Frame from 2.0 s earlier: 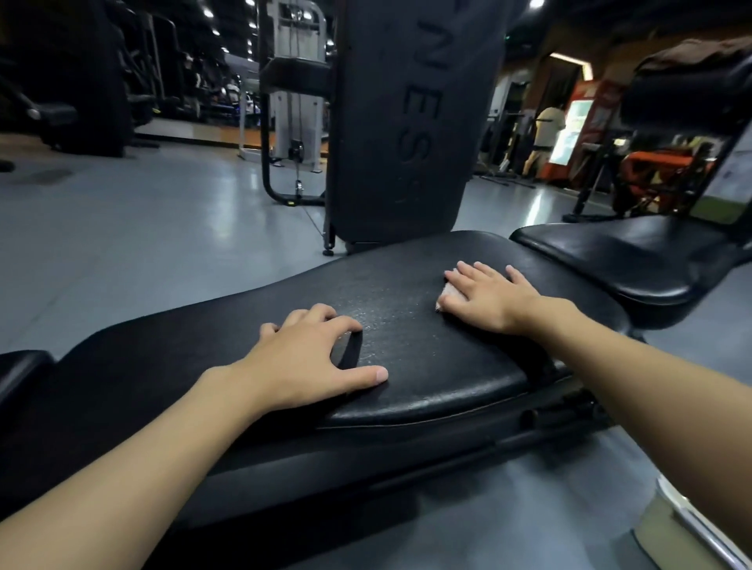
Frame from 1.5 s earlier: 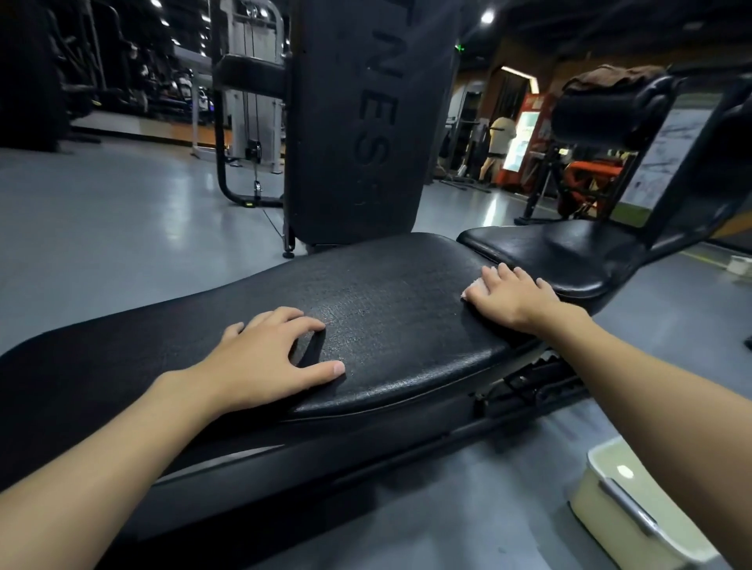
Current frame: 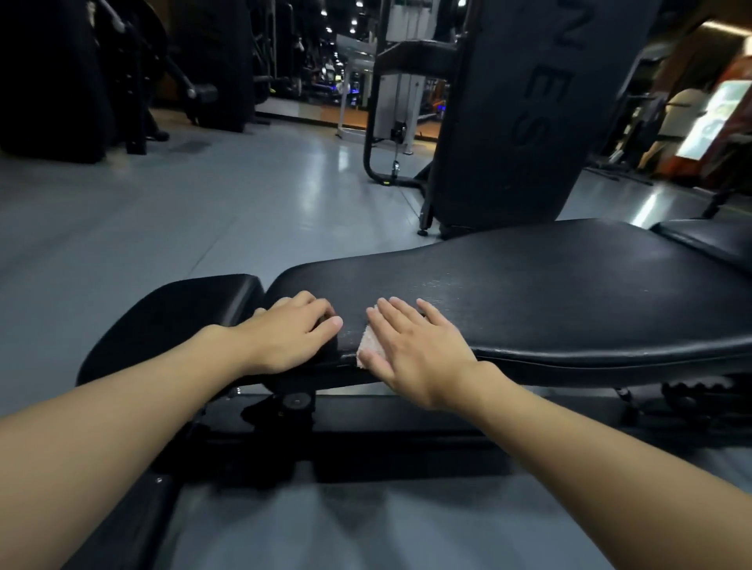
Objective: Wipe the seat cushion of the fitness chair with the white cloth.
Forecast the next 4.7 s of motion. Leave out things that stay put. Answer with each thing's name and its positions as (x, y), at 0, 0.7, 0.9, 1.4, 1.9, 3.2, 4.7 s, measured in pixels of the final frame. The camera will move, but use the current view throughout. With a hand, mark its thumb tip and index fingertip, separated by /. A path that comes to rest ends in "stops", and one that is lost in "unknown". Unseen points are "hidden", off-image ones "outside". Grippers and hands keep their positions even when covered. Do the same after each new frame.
white cloth: (371, 346) (697, 314) (720, 308) (740, 309) (497, 344) (335, 361) (416, 348)
left hand: (341, 316)/(336, 326) (633, 332)/(614, 316) (678, 330)/(669, 318) (638, 319)/(658, 314) (442, 305)/(466, 304) (347, 384)/(366, 322) (413, 372)/(413, 310)
right hand: (366, 348)/(372, 306) (706, 311)/(707, 285) (734, 306)/(736, 284) (751, 315)/outside (426, 332)/(451, 317) (394, 307)/(394, 288) (467, 295)/(461, 276)

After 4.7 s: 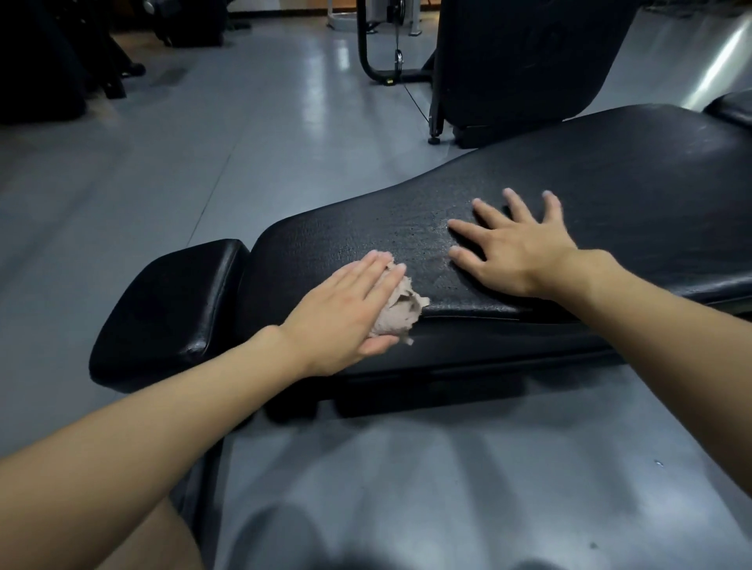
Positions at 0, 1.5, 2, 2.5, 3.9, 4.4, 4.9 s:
white cloth: (397, 309) (541, 293) (535, 298) (637, 284) (719, 267) outside outside
left hand: (394, 336)/(393, 266) (525, 346)/(539, 236) (506, 273)/(523, 243) (501, 272)/(523, 244) (564, 262)/(575, 217) (686, 279)/(698, 208) outside/(751, 178)
right hand: (451, 243)/(449, 215) (595, 304)/(587, 273) (503, 321)/(555, 307) (579, 277)/(669, 269) (661, 265)/outside outside outside

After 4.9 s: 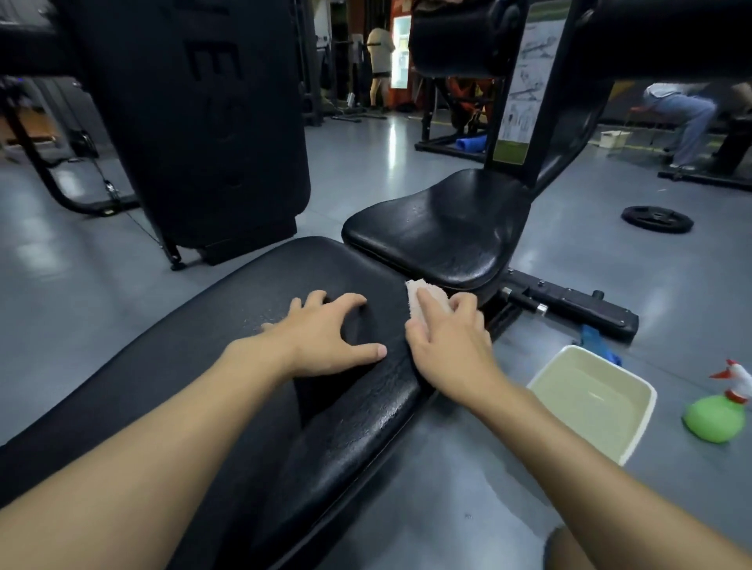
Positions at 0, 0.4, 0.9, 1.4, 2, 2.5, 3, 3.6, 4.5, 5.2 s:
white cloth: (425, 301) (411, 287) (383, 272) (373, 268) (351, 254) (289, 237) (331, 243) (305, 242) (294, 246) (268, 259)
left hand: (391, 356)/(369, 304) (392, 345)/(367, 292) (375, 329)/(346, 272) (350, 320)/(316, 273) (348, 320)/(307, 274) (320, 330)/(280, 278) (324, 226)/(337, 242) (306, 237)/(309, 247) (293, 242)/(299, 242) (261, 256)/(271, 248)
right hand: (415, 324)/(418, 304) (406, 308)/(399, 287) (381, 299)/(378, 280) (366, 317)/(359, 272) (348, 298)/(334, 260) (288, 249)/(286, 236) (319, 258)/(334, 250) (310, 272)/(327, 255) (294, 275)/(311, 250) (277, 269)/(299, 251)

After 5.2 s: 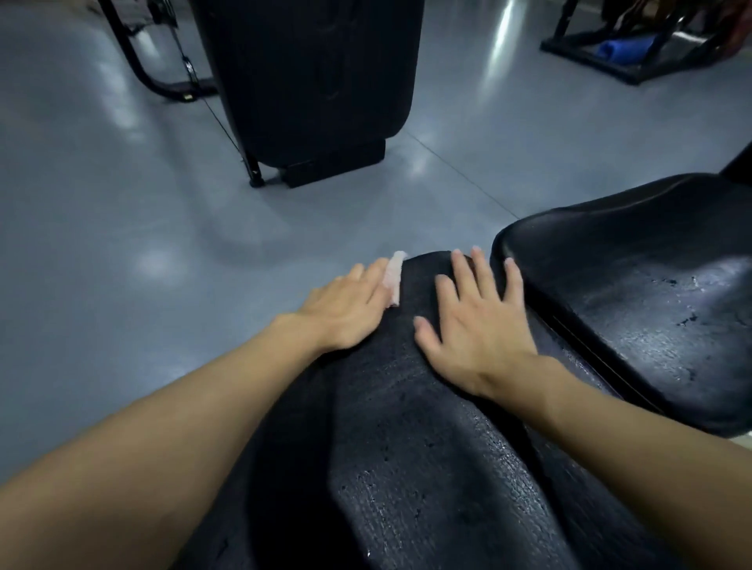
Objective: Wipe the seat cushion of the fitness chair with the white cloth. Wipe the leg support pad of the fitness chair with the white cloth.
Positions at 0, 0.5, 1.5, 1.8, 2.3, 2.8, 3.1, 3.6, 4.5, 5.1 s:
white cloth: (394, 276) (331, 311) (210, 405) (201, 420) (158, 455) (54, 526) (38, 526) outside outside outside
left hand: (389, 277)/(396, 255) (329, 320)/(341, 287) (212, 414)/(218, 370) (198, 435)/(207, 381) (154, 471)/(171, 420) (40, 540)/(67, 487) (22, 537)/(52, 503) outside outside outside
right hand: (416, 316)/(437, 275) (364, 319)/(376, 271) (221, 430)/(221, 365) (222, 434)/(227, 366) (178, 483)/(171, 416) outside/(75, 494) outside/(34, 522) outside outside outside

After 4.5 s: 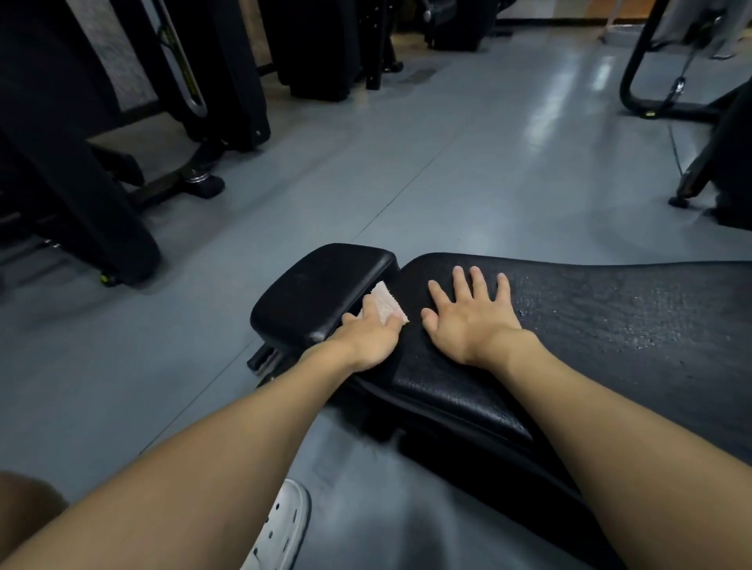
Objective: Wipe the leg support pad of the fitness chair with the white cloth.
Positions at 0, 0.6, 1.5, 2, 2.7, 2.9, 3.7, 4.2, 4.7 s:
white cloth: (387, 304) (341, 262) (340, 273) (296, 304) (319, 276) (286, 304) (265, 308) (298, 269) (308, 260)
left hand: (393, 314)/(367, 293) (333, 255)/(332, 278) (302, 288)/(323, 268) (273, 292)/(307, 272) (276, 289)/(290, 266) (263, 300)/(283, 273) (252, 331)/(271, 274) (255, 329)/(265, 273) (256, 329)/(271, 270)
right hand: (427, 307)/(435, 277) (427, 309)/(431, 282) (333, 273)/(366, 251) (278, 305)/(329, 277) (300, 274)/(342, 256) (266, 308)/(309, 282) (246, 312)/(284, 283) (285, 270)/(306, 255) (297, 257)/(318, 246)

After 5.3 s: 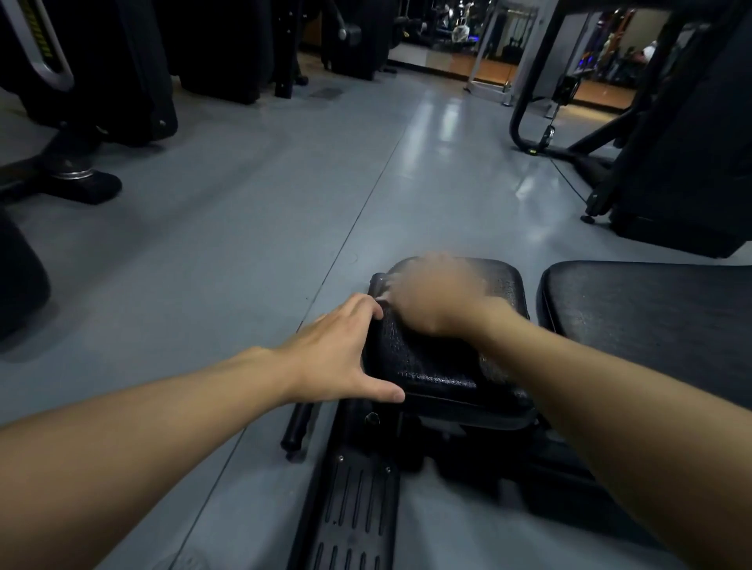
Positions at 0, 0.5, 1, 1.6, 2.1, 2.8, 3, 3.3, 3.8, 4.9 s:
white cloth: (394, 289) (465, 293) (424, 339) (410, 399) (442, 386) (463, 384) (518, 386) (508, 399) (495, 316) (500, 294)
left hand: (407, 394)/(386, 314) (406, 393)/(385, 323) (357, 366)/(382, 313) (396, 345)/(416, 304) (450, 400)/(450, 334) (489, 408)/(472, 334) (550, 416)/(516, 333) (452, 331)/(456, 306) (444, 303)/(457, 306) (417, 293)/(444, 294)
right hand: (395, 286)/(414, 260) (460, 299)/(477, 267) (417, 351)/(428, 296) (412, 416)/(390, 341) (517, 344)/(492, 319) (570, 343)/(541, 305) (593, 320)/(563, 287) (543, 386)/(499, 352) (500, 310)/(489, 305) (459, 289)/(496, 285)

